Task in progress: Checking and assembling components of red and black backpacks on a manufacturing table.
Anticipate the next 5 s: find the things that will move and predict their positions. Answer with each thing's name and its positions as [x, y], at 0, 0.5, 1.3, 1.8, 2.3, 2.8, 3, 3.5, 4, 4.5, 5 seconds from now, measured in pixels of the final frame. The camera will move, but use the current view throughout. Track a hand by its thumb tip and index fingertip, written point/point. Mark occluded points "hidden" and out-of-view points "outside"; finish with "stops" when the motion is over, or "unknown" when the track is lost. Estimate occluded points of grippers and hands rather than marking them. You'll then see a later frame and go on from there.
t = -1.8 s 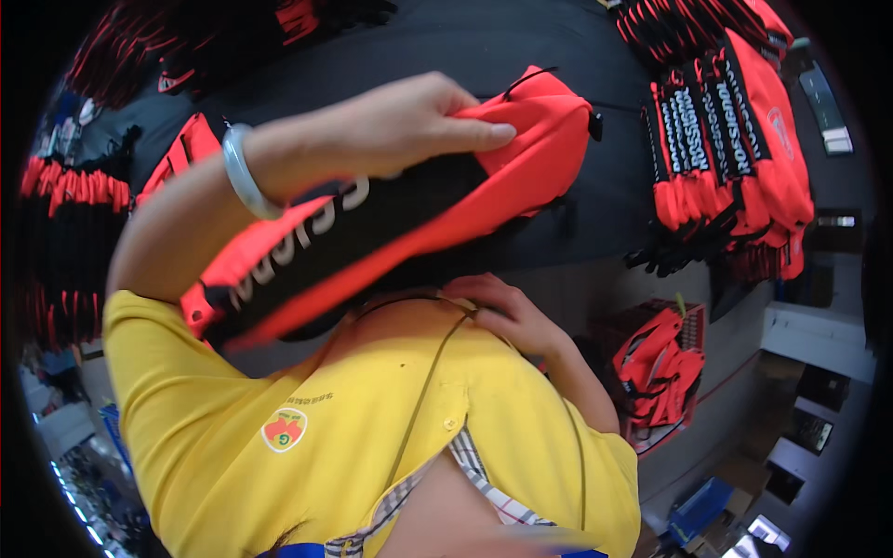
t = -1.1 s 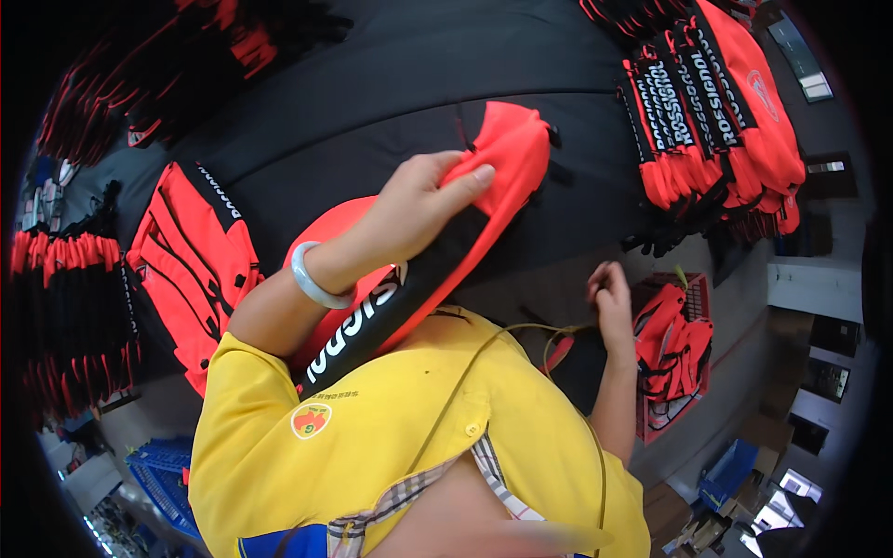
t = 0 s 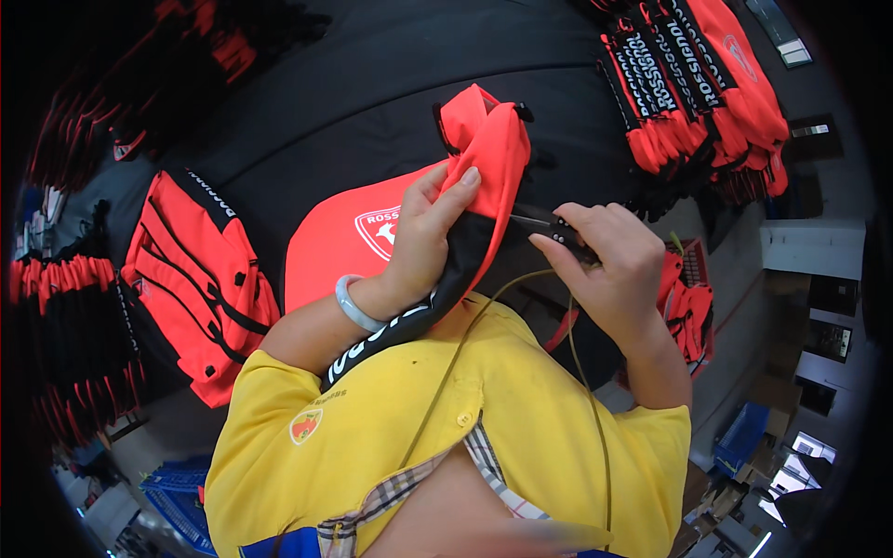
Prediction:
black thread snips on a cord: [555, 227] [547, 226] [544, 226] [549, 223] [543, 230] [534, 230] [533, 230] [544, 233] [537, 231] [542, 230] [533, 225]
right hand: [545, 239]/[566, 217] [545, 237]/[564, 220] [539, 239]/[572, 236] [542, 236]/[572, 234] [541, 244]/[573, 241] [540, 247]/[560, 244] [540, 246]/[560, 246] [544, 251]/[572, 246] [543, 246]/[564, 244] [540, 242]/[568, 240] [538, 242]/[563, 233]

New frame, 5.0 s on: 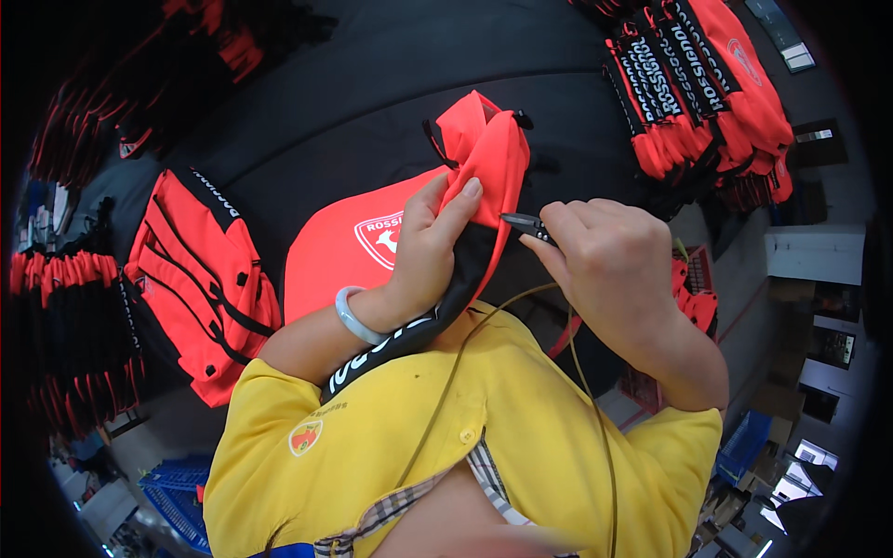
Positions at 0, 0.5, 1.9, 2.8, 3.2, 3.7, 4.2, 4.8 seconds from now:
black thread snips on a cord: [536, 227] [565, 217] [520, 243] [557, 251] [555, 235] [543, 228] stops
right hand: [541, 245]/[566, 235] [525, 216]/[527, 202] [528, 248]/[510, 223] [536, 257]/[521, 233] [549, 240]/[567, 222] [538, 238]/[565, 235] [543, 242]/[570, 235] [543, 244]/[566, 239]

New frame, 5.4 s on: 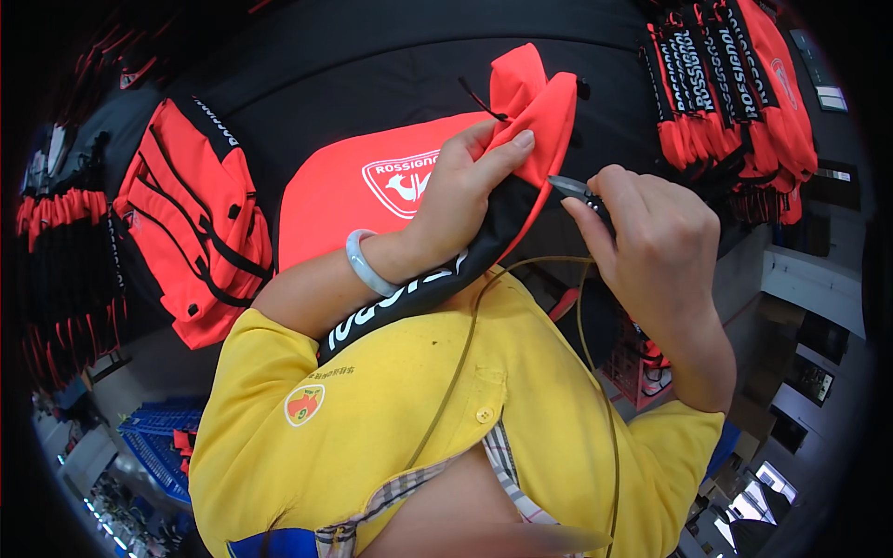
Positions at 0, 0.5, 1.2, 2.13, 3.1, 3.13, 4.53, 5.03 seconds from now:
red and black backpack: [420, 195] [418, 195] [418, 193] [413, 190] [470, 203] [477, 203] [464, 133] [427, 130]
left hand: [529, 131]/[539, 140] [526, 129]/[537, 135] [529, 129]/[539, 138] [523, 127]/[535, 137] [573, 221]/[574, 209] [569, 222]/[575, 205] [555, 143]/[554, 129] [521, 62]/[546, 43]
right hand: [582, 206]/[613, 208] [594, 202]/[626, 203] [579, 203]/[609, 204] [578, 203]/[611, 207] [628, 173]/[628, 136] [625, 184]/[625, 151] [618, 167]/[596, 176] [584, 138]/[585, 151]

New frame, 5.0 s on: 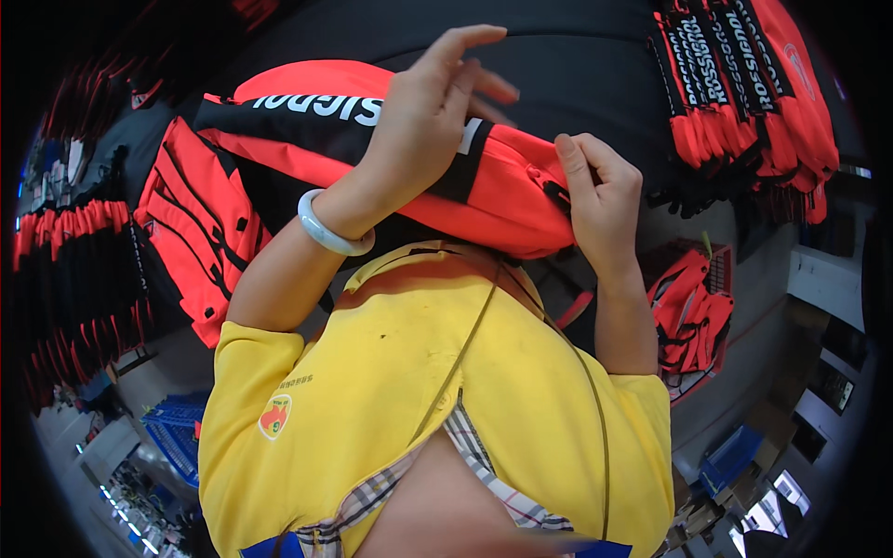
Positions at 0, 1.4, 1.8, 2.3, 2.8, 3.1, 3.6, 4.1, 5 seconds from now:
red and black backpack: [391, 151] [406, 150] [425, 133] [416, 139] [427, 116] [407, 98] [392, 111] [384, 132] [399, 147]
left hand: [473, 71]/[502, 46] [360, 187]/[377, 223] [346, 507]/[432, 493] [441, 191]/[455, 246] [478, 168]/[488, 200] [405, 80]/[436, 148] [428, 122]/[440, 152] [411, 139]/[429, 172] [434, 168]/[422, 204]
right hand: [555, 146]/[562, 158] [589, 130]/[588, 158] [609, 122]/[607, 153] [597, 135]/[592, 155] [599, 173]/[588, 198] [551, 177]/[533, 200] [558, 270]/[550, 257] [529, 296]/[534, 296] [469, 198]/[491, 159]

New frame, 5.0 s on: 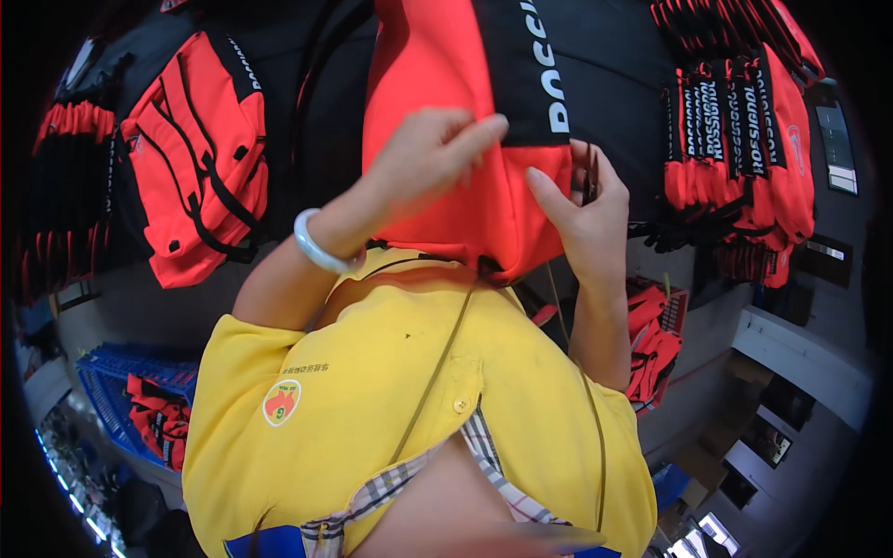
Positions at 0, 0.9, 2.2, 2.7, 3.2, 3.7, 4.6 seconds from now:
red and black backpack: [474, 105] [484, 132] [492, 122] [495, 121] [497, 120] [493, 120] [470, 100]
black thread snips on a cord: [592, 174] [623, 212] [585, 170] [588, 172] [590, 194] [593, 184] hidden
left hand: [505, 133]/[473, 165] [533, 204]/[515, 223] [547, 192]/[535, 206] [548, 193]/[534, 209] [547, 193]/[533, 208] [546, 191]/[531, 205] [560, 224]/[555, 240]
right hand: [530, 168]/[550, 143] [606, 215]/[632, 185] [602, 179]/[619, 183] [605, 183]/[615, 166] [601, 207]/[619, 196] [604, 196]/[623, 190] [678, 180]/[684, 167]

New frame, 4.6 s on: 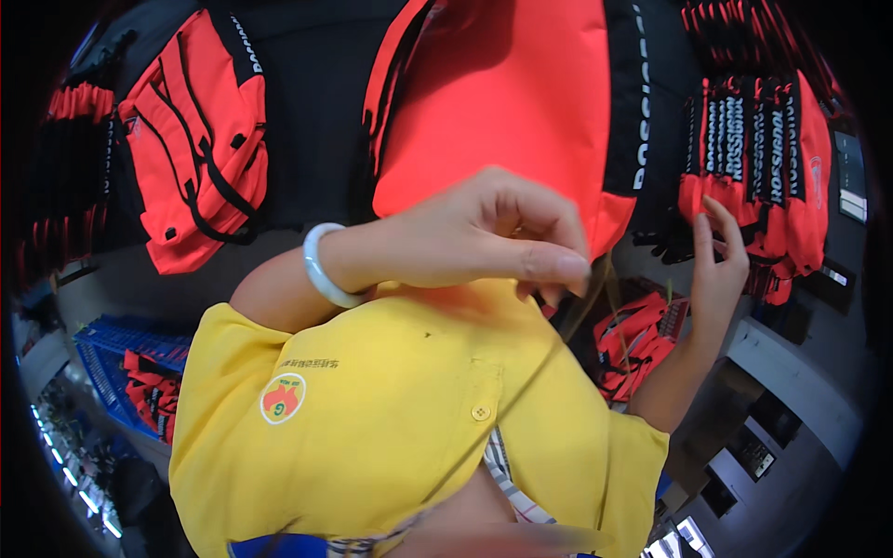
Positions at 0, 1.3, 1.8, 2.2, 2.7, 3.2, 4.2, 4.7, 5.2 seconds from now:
red and black backpack: [505, 105] [505, 105] [456, 93] [464, 107] [489, 94] [568, 110] [557, 128] [529, 115] [522, 110]
left hand: [577, 281]/[568, 292] [454, 380]/[498, 356] [287, 340]/[337, 311] [291, 153]/[304, 162] [475, 136]/[491, 100] [434, 121]/[452, 102] [396, 87]/[450, 121] [406, 89]/[483, 133] [407, 94]/[492, 140]
right hand: [701, 213]/[709, 198] [570, 187]/[578, 182] [457, 62]/[464, 61] [549, 153]/[550, 147] [502, 144]/[538, 119] [608, 163]/[561, 160] [605, 177]/[548, 162] [606, 182]/[557, 163] [606, 187]/[558, 169]

